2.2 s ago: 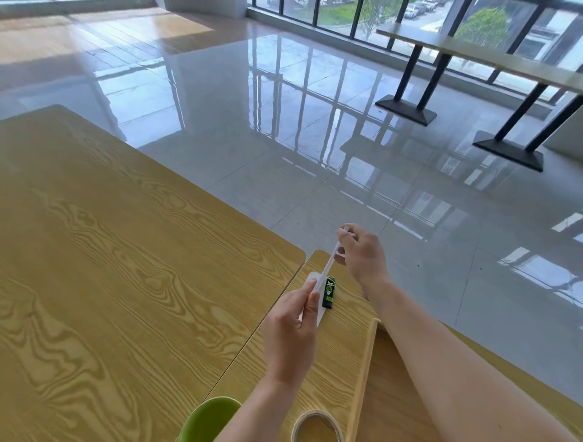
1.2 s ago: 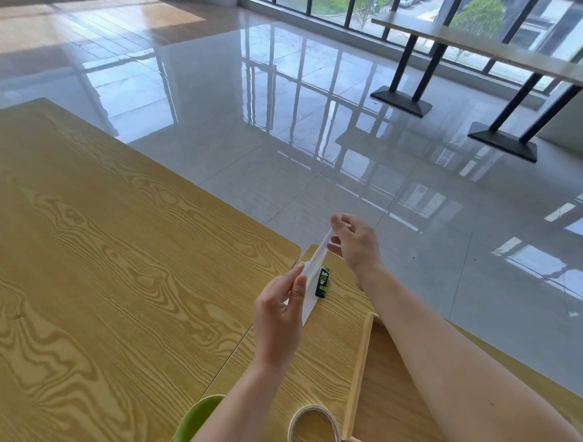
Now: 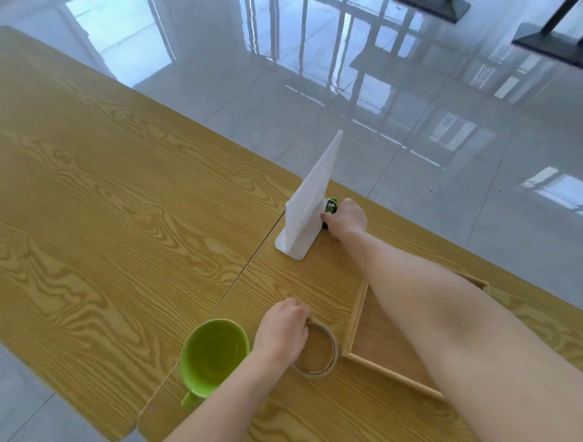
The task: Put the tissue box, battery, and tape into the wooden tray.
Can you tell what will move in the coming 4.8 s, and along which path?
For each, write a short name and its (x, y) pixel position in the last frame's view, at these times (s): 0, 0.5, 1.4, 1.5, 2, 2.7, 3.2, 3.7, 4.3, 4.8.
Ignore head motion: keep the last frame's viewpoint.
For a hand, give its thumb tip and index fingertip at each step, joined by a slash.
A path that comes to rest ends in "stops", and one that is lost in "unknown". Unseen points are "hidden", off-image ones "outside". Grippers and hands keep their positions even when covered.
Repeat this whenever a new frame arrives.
black and green battery pack: (330, 211) (371, 235) (377, 268) (338, 225) stops
roll of tape: (314, 349) (329, 316) (350, 328) (354, 327) (410, 317) (412, 293) (408, 280) (362, 239) stops
wooden tray: (401, 335) (401, 335) (401, 335) (401, 335) (401, 335) (401, 335) (401, 335) (406, 314) (389, 295) (367, 277)
left hand: (304, 320)/(309, 319) (305, 305)/(308, 305) (323, 315)/(327, 314) (326, 314)/(331, 313) (386, 298)/(377, 290) (364, 306)/(370, 282) (363, 305)/(364, 277) (364, 305)/(360, 275) (340, 288)/(338, 266) (305, 272)/(313, 251)
right hand: (322, 214)/(338, 214) (363, 233)/(376, 230) (378, 280)/(382, 268) (383, 283)/(385, 272) (421, 310)/(420, 302) (401, 311)/(429, 292) (400, 293)/(428, 280) (479, 337)/(494, 325) (452, 328)/(458, 324) (421, 306)/(427, 302)

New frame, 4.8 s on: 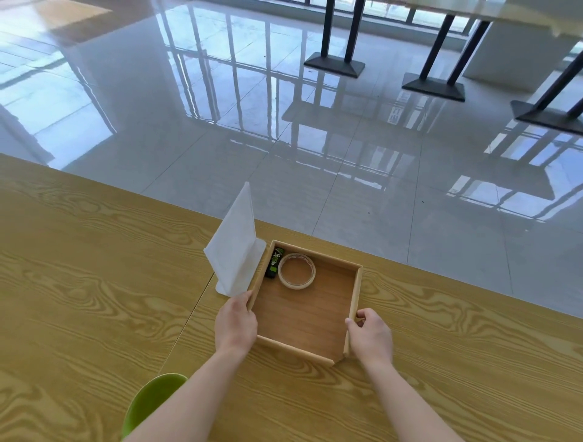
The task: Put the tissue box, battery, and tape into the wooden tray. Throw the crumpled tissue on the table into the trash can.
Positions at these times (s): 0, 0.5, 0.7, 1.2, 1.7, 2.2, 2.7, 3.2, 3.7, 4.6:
left hand: (244, 310)/(249, 289) (239, 306)/(247, 286) (238, 310)/(252, 293) (238, 310)/(252, 297) (237, 310)/(251, 301) (241, 308)/(252, 303) (294, 318)/(287, 277) (370, 385)/(371, 327) outside outside
right hand: (351, 316)/(357, 311) (347, 313)/(353, 309) (346, 313)/(352, 309) (345, 313)/(353, 310) (345, 313)/(351, 310) (345, 312)/(352, 308) (345, 319)/(359, 303) (403, 401)/(429, 373) outside outside

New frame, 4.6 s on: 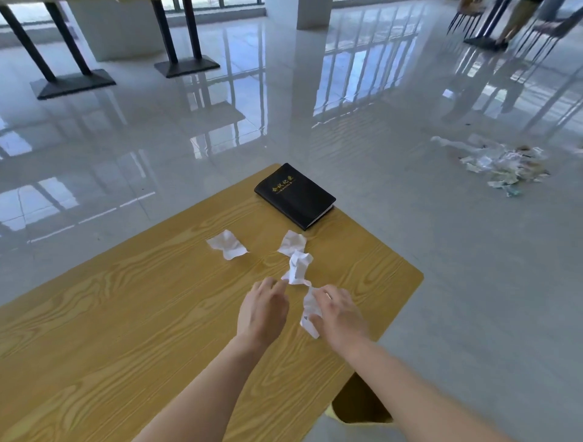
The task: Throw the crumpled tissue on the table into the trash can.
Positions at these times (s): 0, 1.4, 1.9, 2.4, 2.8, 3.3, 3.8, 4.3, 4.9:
crumpled white tissue: (298, 268) (348, 297) (395, 325) (383, 381) (355, 392) (340, 392) stops
crumpled white tissue: (312, 313) (381, 307) (428, 326) (420, 377) (389, 391) (369, 395) (360, 397) stops
left hand: (281, 295)/(285, 285) (361, 326)/(363, 324) (418, 358)/(421, 353) (408, 394)/(406, 391) (372, 397)/(369, 400) (350, 393)/(352, 393) (358, 390)/(354, 380) (376, 391)/(369, 379) (428, 398)/(416, 374)
right hand: (311, 310)/(312, 291) (403, 315)/(396, 312) (460, 337)/(464, 346) (441, 381)/(446, 390) (406, 389)/(406, 397) (385, 390)/(386, 396) (384, 393)/(385, 382) (397, 388)/(398, 375) (449, 383)/(443, 359)

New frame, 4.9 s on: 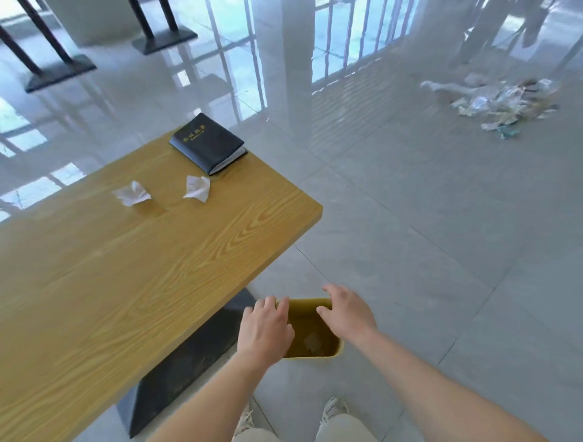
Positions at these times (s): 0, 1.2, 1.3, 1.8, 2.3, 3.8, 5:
crumpled white tissue: (133, 193) (133, 193) (133, 193) (133, 193) (130, 191) (227, 192) (300, 328)
crumpled white tissue: (197, 188) (197, 188) (197, 188) (197, 188) (191, 190) (268, 200) (320, 328)
left hand: (291, 316)/(288, 297) (138, 233)/(133, 219) (132, 223)/(128, 210) (127, 201)/(121, 184) (128, 203)/(133, 207) (216, 210)/(214, 220) (300, 337)/(301, 336)
right hand: (317, 303)/(323, 284) (192, 213)/(194, 198) (185, 206)/(187, 193) (175, 197)/(178, 183) (185, 194)/(186, 188) (263, 193)/(272, 215) (322, 324)/(322, 337)

